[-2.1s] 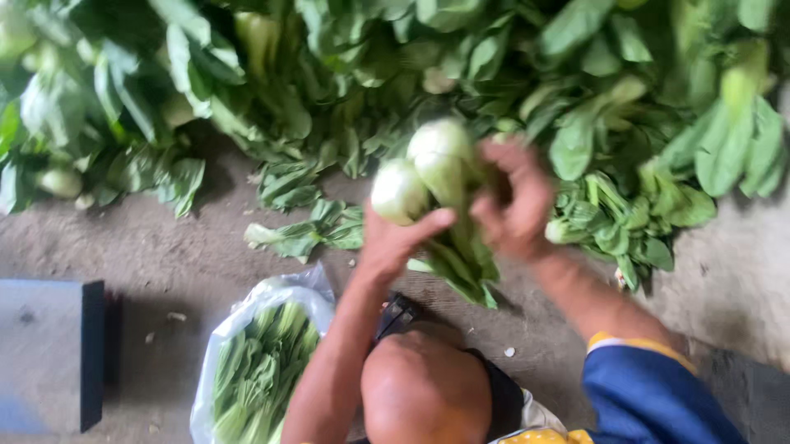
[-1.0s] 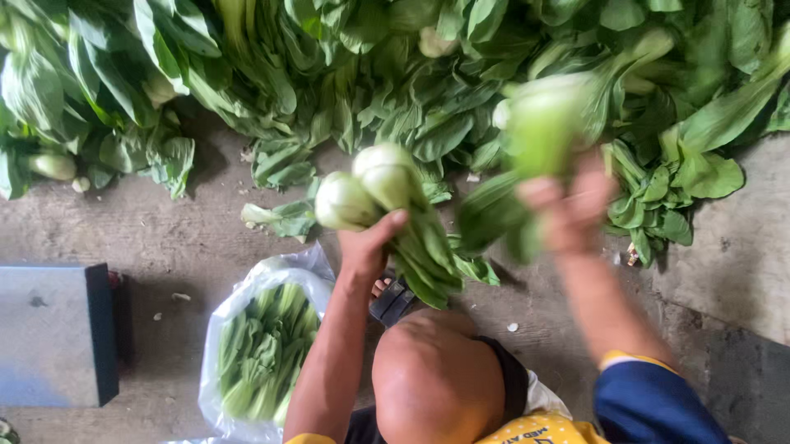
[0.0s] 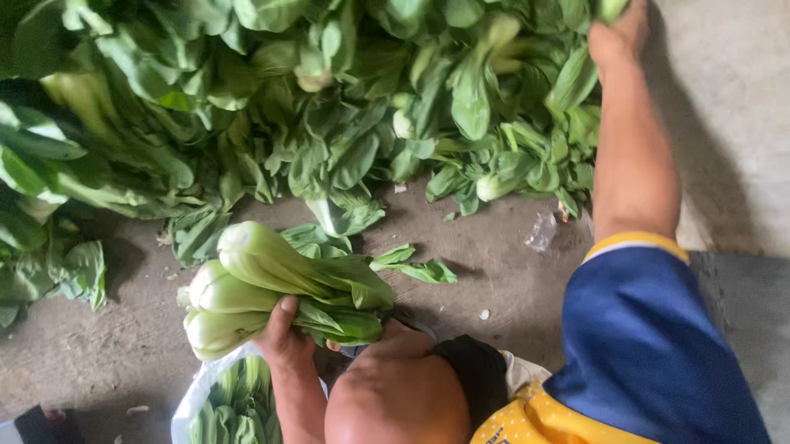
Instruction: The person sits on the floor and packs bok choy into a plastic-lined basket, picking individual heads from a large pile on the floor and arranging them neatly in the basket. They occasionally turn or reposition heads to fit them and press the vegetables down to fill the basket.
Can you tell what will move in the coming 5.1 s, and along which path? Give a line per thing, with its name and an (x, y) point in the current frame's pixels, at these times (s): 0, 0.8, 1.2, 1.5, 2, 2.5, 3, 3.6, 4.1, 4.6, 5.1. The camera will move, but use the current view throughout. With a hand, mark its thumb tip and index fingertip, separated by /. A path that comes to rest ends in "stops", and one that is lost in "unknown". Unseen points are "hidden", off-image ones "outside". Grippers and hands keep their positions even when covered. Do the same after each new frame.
clear plastic bag of bok choy: (230, 401) (230, 401) (230, 401) (236, 388) (214, 385) (198, 382) (187, 389) (191, 382) (196, 375) (236, 356) (216, 357)
bunch of bok choy: (281, 290) (191, 347) outside (198, 397) (250, 345) (252, 350) (297, 333) (280, 336) (246, 344) (260, 329) hidden
left hand: (289, 301)/(271, 277) (258, 345)/(218, 331) outside (229, 405)/(184, 393) (264, 346)/(235, 330) (233, 311)/(224, 309) (256, 301)/(251, 285) (237, 302)/(238, 287) (248, 284)/(232, 280) (311, 290)/(265, 279) (215, 401)/(189, 421)

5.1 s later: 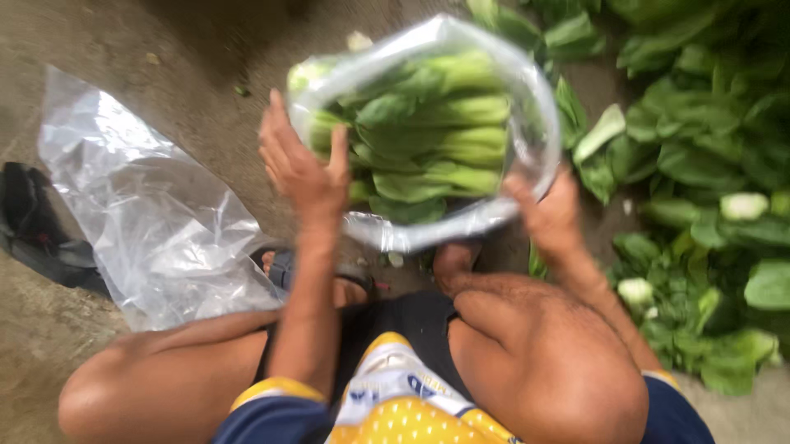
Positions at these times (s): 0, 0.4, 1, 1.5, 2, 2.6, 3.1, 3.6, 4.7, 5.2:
clear plastic bag of bok choy: (422, 136) (406, 124) (372, 146) stops
bunch of bok choy: hidden hidden hidden hidden (528, 257) (565, 267) (523, 262) (547, 253) (499, 249) (511, 228)
left hand: (346, 135)/(316, 116) (271, 159)/(236, 143) (273, 181)/(231, 156) (519, 247)/(533, 228) (546, 282)/(553, 241) (581, 305)/(605, 248) (532, 280)/(543, 237) (563, 271)/(565, 228) (503, 265)/(515, 218) (522, 257)/(523, 216)
right hand: (521, 167)/(532, 154) (549, 124)/(561, 119) (540, 217)/(548, 196) (600, 321)/(632, 308) (643, 271)/(677, 274) (645, 338)/(667, 313) (644, 285)/(659, 293) (616, 313)/(637, 288) (603, 326)/(634, 331) (712, 360)/(728, 336)

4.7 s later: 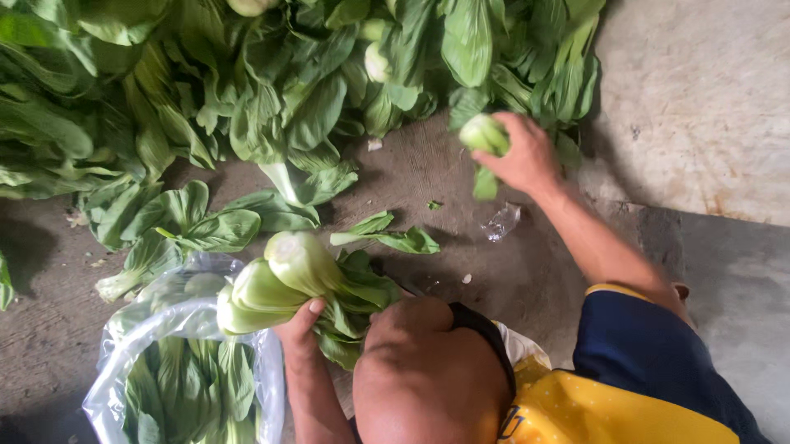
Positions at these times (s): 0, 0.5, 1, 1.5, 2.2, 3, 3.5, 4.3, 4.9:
clear plastic bag of bok choy: (188, 364) (188, 364) (188, 364) (188, 364) (138, 345) (113, 394) (98, 418) (136, 393) (158, 368)
bunch of bok choy: (309, 294) (298, 270) (188, 266) (0, 438) (92, 415) (164, 384) (134, 431) (160, 415) hidden
left hand: (318, 300)/(291, 262) (327, 269)/(299, 247) (213, 280)/(170, 266) outside outside outside outside outside (280, 370)/(170, 369)
right hand: (483, 155)/(502, 119) (476, 118)/(462, 83) (176, 211)/(143, 172) (132, 426)/outside (155, 386)/(41, 435) (112, 412)/(106, 393) outside (185, 402)/(119, 409) (152, 250)/(134, 229)

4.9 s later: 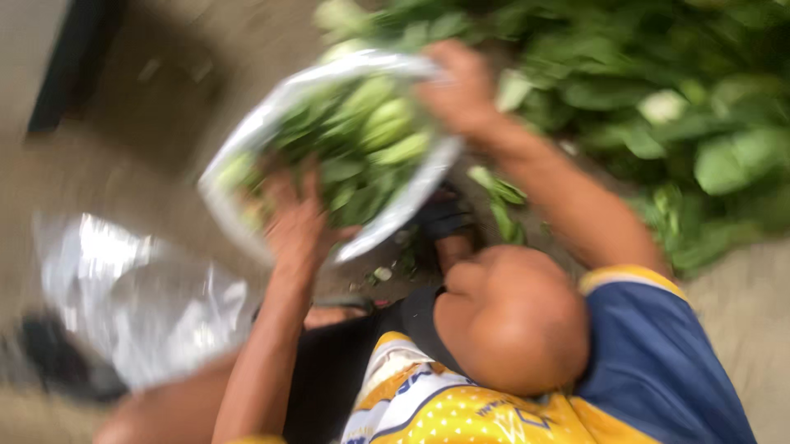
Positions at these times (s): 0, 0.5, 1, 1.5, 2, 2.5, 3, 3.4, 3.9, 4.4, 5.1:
clear plastic bag of bok choy: (333, 154) (318, 170) stops
bunch of bok choy: hidden hidden (648, 262) (551, 240) (576, 213) (536, 219) (589, 224) (535, 229) (510, 189) (492, 102) (316, 130)
right hand: (420, 85)/(426, 61) (723, 242)/(767, 252) (645, 259)/(679, 261) (552, 260)/(601, 235) (631, 238)/(597, 182) (618, 246)/(660, 230) (655, 229)/(646, 174) (666, 240)/(682, 239) (622, 227)/(635, 192) (497, 148)/(540, 66) (387, 131)/(395, 35)

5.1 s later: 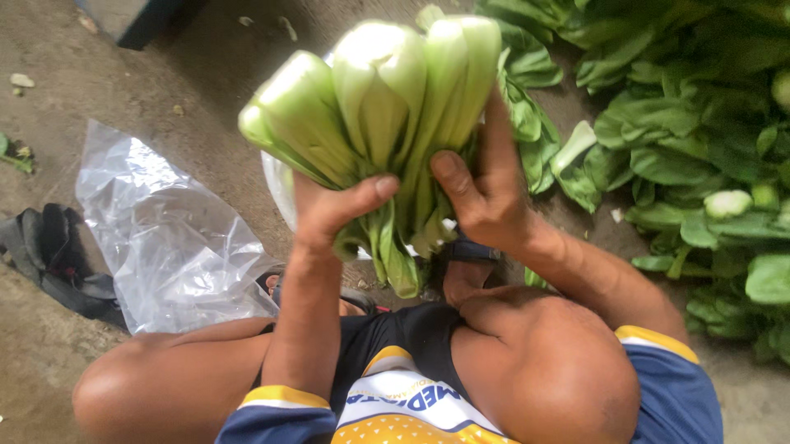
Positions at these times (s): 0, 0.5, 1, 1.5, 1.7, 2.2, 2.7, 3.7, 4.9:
clear plastic bag of bok choy: (352, 179) (352, 179) (387, 157) (389, 159) (389, 149) (392, 149) (393, 152) (384, 166) (380, 130)
bunch of bok choy: (383, 130) (386, 144) (381, 131) (428, 166) (428, 157) (432, 162) (429, 163) (418, 161) hidden
left hand: (386, 181)/(362, 109) (442, 207)/(405, 153) (394, 180)/(384, 113) (447, 167)/(419, 108) (446, 118)/(430, 79) (447, 106)/(425, 102) (477, 153)/(464, 103) (471, 203)/(473, 187) (240, 170)/(235, 163)
right hand: (449, 153)/(488, 66) (449, 180)/(450, 97) (487, 96)/(501, 82) (489, 102)/(481, 96) (482, 89)/(478, 83) (489, 100)/(484, 95) (504, 136)/(515, 107) (481, 219)/(478, 206) (494, 0)/outside

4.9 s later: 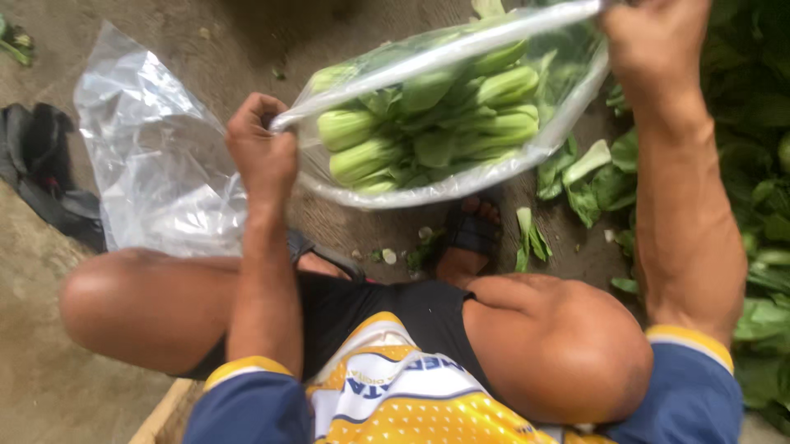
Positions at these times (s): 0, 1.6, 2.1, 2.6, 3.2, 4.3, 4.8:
clear plastic bag of bok choy: (438, 111) (409, 116) stops
bunch of bok choy: hidden outside (646, 121) (583, 147) (562, 33) (672, 128) (602, 37)
left hand: (294, 118)/(291, 110) outside (682, 149)/(679, 33) (625, 185)/(636, 27) (609, 103)/outside (729, 175)/(653, 5) (648, 93)/outside
right hand: (584, 17)/(577, 12) outside unknown

